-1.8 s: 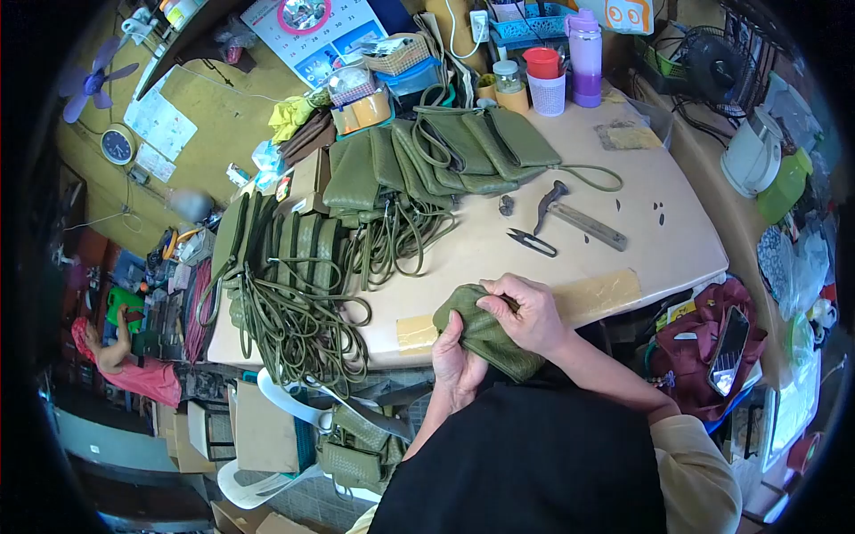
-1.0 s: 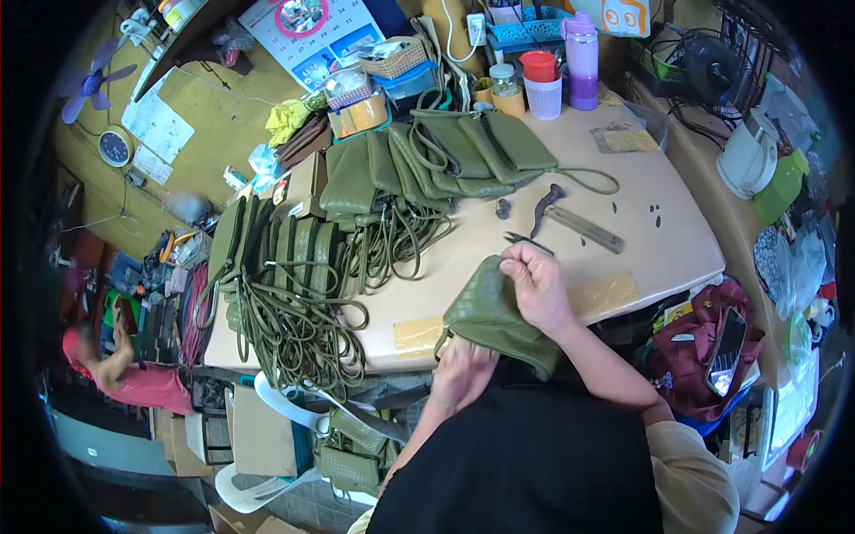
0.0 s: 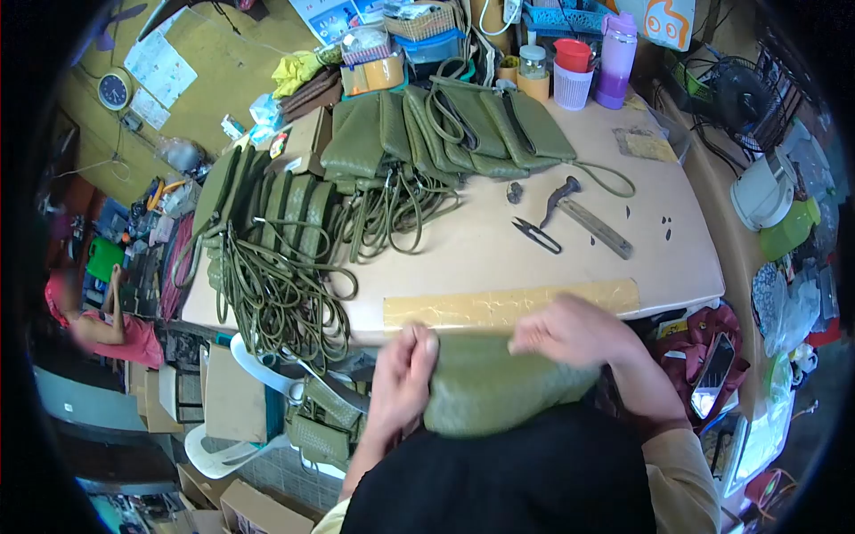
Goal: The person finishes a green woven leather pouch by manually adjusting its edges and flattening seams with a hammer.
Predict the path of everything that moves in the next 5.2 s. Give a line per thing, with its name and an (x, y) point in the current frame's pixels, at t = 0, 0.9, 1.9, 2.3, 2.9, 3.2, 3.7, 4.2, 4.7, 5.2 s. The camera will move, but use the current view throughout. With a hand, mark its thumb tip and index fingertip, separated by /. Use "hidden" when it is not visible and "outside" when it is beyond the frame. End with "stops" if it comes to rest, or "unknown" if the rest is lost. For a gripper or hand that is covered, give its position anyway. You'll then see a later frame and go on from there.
green woven leather pouch: (497, 382) (483, 297) (481, 301) (489, 313) (486, 319) (495, 344) (484, 287) (500, 287) stops
left hand: (430, 329)/(430, 346) (465, 314)/(464, 274) (434, 284)/(423, 275) (451, 299)/(434, 280) (468, 307)/(461, 304) (466, 306)/(466, 315) (459, 277)/(456, 252) (480, 302)/(484, 262) (453, 324)/(464, 291) (492, 297)/(501, 269)
right hand: (513, 350)/(523, 348) (476, 335)/(482, 286) (521, 280)/(526, 264) (486, 289)/(482, 270) (469, 302)/(480, 296) (475, 295)/(491, 293) (488, 292)/(498, 257) (507, 332)/(524, 270) (549, 316)/(542, 279) (528, 313)/(539, 277)

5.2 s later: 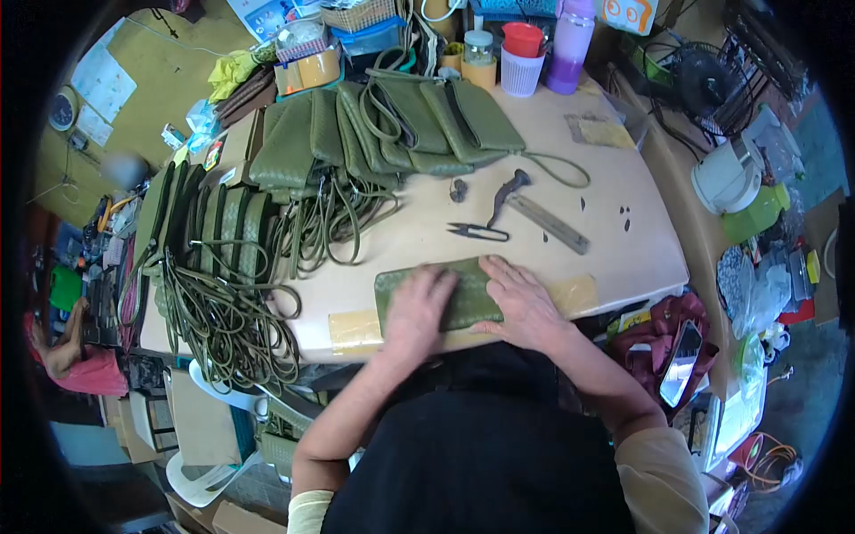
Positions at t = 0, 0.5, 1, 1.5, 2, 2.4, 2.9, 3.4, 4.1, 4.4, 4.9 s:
wooden-handled hammer: (533, 214) (517, 212) (559, 245) (532, 261) (555, 265) (517, 251) (496, 252) (472, 252) (426, 266) (401, 271) (398, 278)
black thread snips: (478, 232) (429, 197) stops
left hand: (440, 306)/(447, 276) (462, 308)/(478, 272) (481, 305)/(487, 265) (480, 303)/(485, 271) (483, 305)/(476, 265) (483, 304)/(453, 266) (474, 310)/(438, 268) (442, 313)/(412, 276) (424, 321)/(394, 290) (429, 324)/(395, 291) (431, 324)/(397, 292)
right hand: (480, 321)/(489, 281) (456, 234)/(446, 222) (563, 247)/(562, 234) (539, 273)/(546, 253) (545, 278)/(554, 255) (522, 266)/(524, 244) (502, 268)/(497, 241) (478, 263)/(460, 230) (432, 271)/(405, 239) (400, 278)/(367, 256) (405, 275)/(362, 261)

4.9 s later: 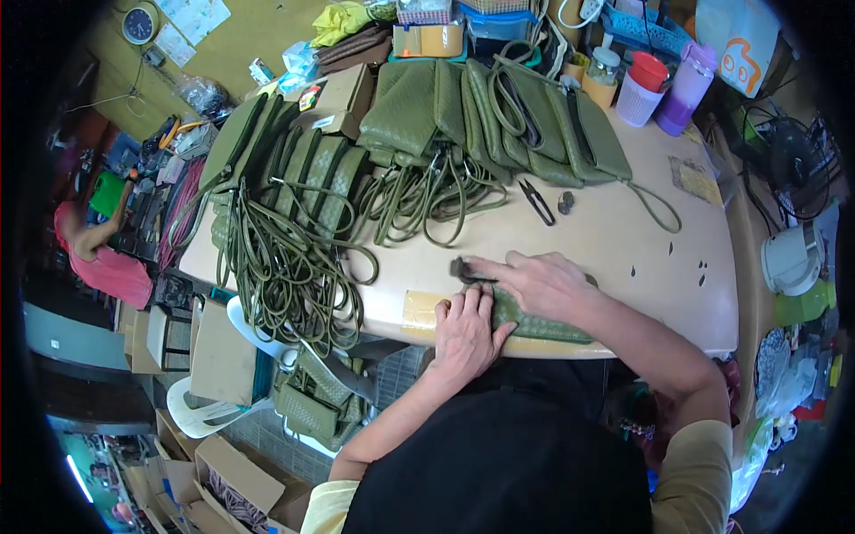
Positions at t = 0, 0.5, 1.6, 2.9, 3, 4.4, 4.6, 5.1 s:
green woven leather pouch: (524, 311) (528, 306) (536, 301) (540, 304) (535, 307) (540, 293) stops
wooden-handled hammer: (497, 274) (512, 254) (612, 283) (651, 296) (649, 295) (600, 255) (584, 277) (611, 301)
left hand: (511, 326)/(487, 287) (511, 323)/(495, 283) (546, 342)/(564, 303) (550, 376)/(560, 357) (557, 375)/(563, 343) (541, 287)/(531, 257) (539, 288)/(529, 258) (548, 312)/(557, 297)
right hand: (508, 274)/(471, 248) (523, 268)/(491, 238) (611, 295)/(602, 259) (649, 317)/(660, 275) (649, 318)/(659, 275) (601, 274)/(590, 232) (592, 285)/(580, 247) (619, 311)/(614, 267)

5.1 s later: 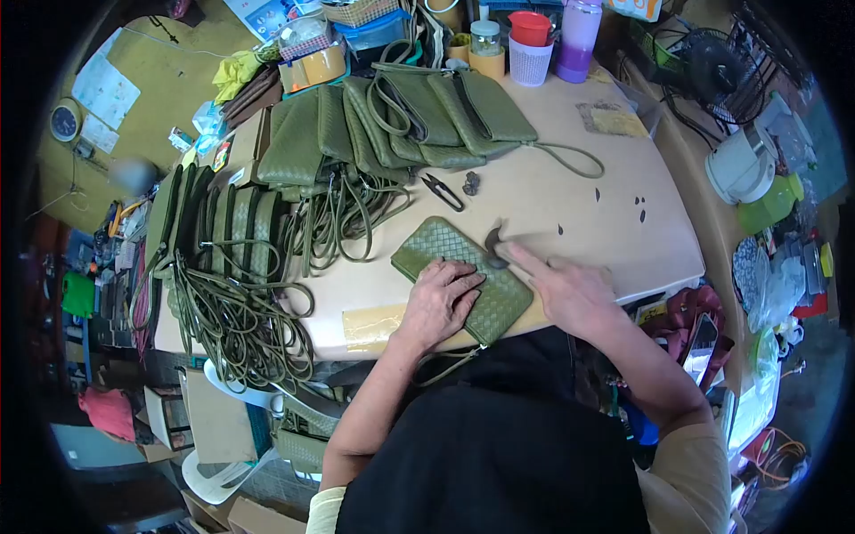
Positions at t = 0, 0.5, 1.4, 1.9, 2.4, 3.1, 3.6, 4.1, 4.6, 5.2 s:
green woven leather pouch: (464, 279) (464, 281) (466, 279) (466, 283) (462, 283) (443, 278) (420, 292) (414, 304) (419, 295) (432, 304)
wooden-handled hammer: (529, 268) (570, 296) (574, 318) (562, 266) (492, 241) (519, 223) stops
left hand: (476, 296)/(481, 279) (496, 324)/(492, 279) (501, 311)/(493, 275) (485, 308)/(458, 264) (488, 309)/(454, 268) (398, 271)/(402, 259) (443, 315)/(441, 284) (446, 297)/(445, 293) (352, 284)/(343, 286) (339, 315)/(331, 299)
right hand: (543, 276)/(521, 233) (581, 315)/(565, 275) (584, 339)/(573, 295) (580, 288)/(552, 250) (504, 252)/(475, 220) (498, 351)/(483, 278) (470, 307)/(470, 272) (456, 327)/(453, 275) (478, 295)/(492, 250) (506, 295)/(511, 261)

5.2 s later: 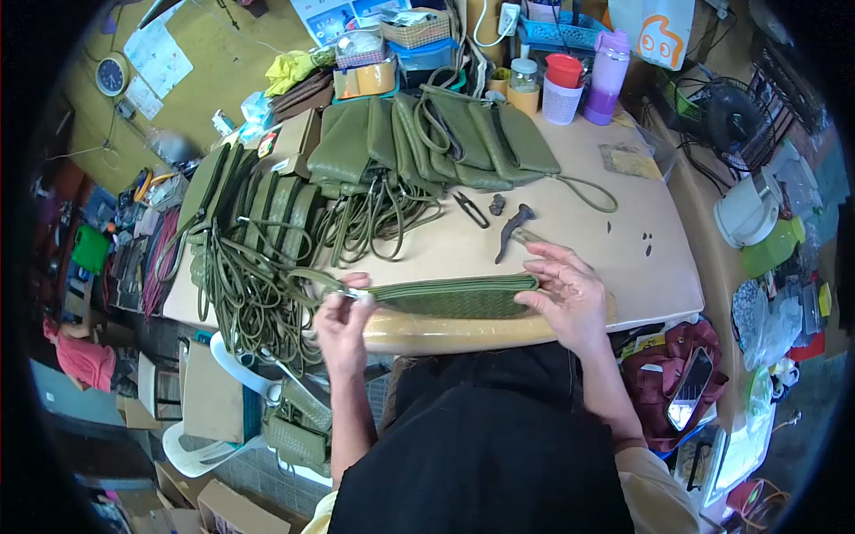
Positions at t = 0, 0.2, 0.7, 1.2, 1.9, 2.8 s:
left hand: (368, 297)/(363, 282) (394, 306)/(391, 299) (398, 311)/(393, 297) (396, 303)/(388, 288) (400, 305)/(385, 287) (400, 304)/(397, 300)
right hand: (520, 296)/(528, 266) (522, 299)/(527, 280) (501, 299)/(509, 273) (413, 297)/(424, 293) (403, 294)/(414, 299) (509, 304)/(517, 280)

